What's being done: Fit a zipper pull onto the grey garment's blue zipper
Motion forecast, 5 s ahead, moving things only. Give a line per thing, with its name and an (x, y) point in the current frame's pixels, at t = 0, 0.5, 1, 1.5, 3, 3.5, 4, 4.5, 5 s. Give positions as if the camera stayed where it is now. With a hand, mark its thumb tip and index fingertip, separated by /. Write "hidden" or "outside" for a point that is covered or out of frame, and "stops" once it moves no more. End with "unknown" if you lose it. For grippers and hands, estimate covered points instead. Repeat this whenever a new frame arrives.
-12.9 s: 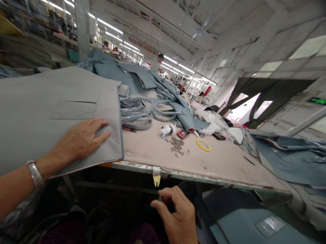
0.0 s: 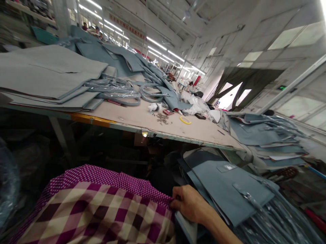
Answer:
grey garment with blue zipper: (186, 227) (152, 231) outside (100, 163) (81, 179) (70, 174) (77, 153) (122, 150) (129, 149)

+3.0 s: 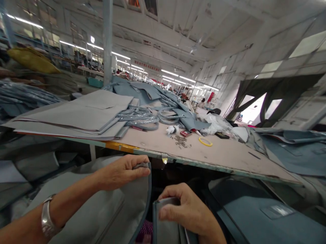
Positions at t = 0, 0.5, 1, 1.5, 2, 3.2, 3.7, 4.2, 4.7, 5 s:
grey garment with blue zipper: (115, 213) (105, 205) (116, 186) (146, 179) (152, 178) (153, 179) (154, 178) (155, 175) (156, 174) (156, 173)
left hand: (152, 173)/(143, 177) (134, 170)/(137, 179) (155, 149)/(141, 156) (161, 166)/(154, 171) (163, 166)/(158, 170) (162, 166)/(159, 170) (163, 165)/(159, 170) (164, 163)/(160, 168) (165, 162)/(160, 167) (164, 161)/(160, 166)

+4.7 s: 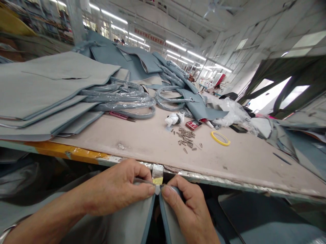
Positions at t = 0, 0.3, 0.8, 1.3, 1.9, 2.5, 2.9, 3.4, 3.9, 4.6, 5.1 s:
grey garment with blue zipper: (132, 226) (133, 222) (135, 223) (134, 222) (133, 222) (135, 222) (137, 220) (137, 217) (134, 217) (128, 229) (129, 228)
left hand: (156, 191)/(145, 198) (155, 187)/(145, 196) (153, 198)/(145, 197) (154, 200)/(147, 198) (150, 206)/(144, 203) (153, 202)/(146, 198) (158, 193)/(148, 195) (155, 189)/(144, 199) (152, 182)/(140, 195) (143, 191)/(128, 204) (147, 182)/(135, 195)
right hand: (165, 187)/(165, 201) (164, 184)/(164, 198) (160, 190)/(164, 201) (160, 196)/(166, 206) (162, 199)/(168, 207) (161, 196)/(167, 205) (160, 193)/(165, 203) (162, 191)/(165, 201) (166, 191)/(165, 192) (170, 191)/(172, 205) (169, 189)/(169, 201)

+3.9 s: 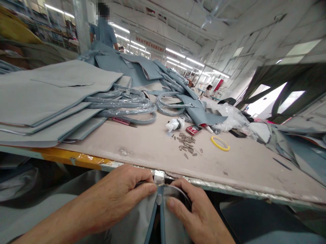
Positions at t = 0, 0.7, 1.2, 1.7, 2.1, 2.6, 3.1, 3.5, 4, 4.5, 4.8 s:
small metal zipper pull: (159, 199) (159, 199) (159, 199) (159, 199) (159, 199) (159, 199) (159, 199) (159, 209) stops
grey garment with blue zipper: (138, 225) (131, 237) (132, 236) (131, 240) (134, 238) (134, 235) (135, 235) (137, 235) (137, 233) stops
left hand: (155, 188)/(142, 202) (146, 197)/(131, 211) (149, 188)/(138, 202) (149, 197)/(135, 213) (153, 198)/(139, 213) (156, 195)/(140, 208) (154, 202)/(145, 209) (156, 212)/(147, 214) (156, 212)/(146, 211) (157, 207)/(147, 207) (159, 207)/(148, 208)
right hand: (168, 197)/(167, 199) (172, 198)/(174, 212) (171, 196)/(172, 208) (168, 201)/(170, 216) (168, 199)/(170, 216) (168, 196)/(171, 213) (167, 195)/(170, 213) (162, 208)/(166, 218) (164, 208)/(170, 218) (163, 204)/(172, 216) (164, 203)/(171, 216)

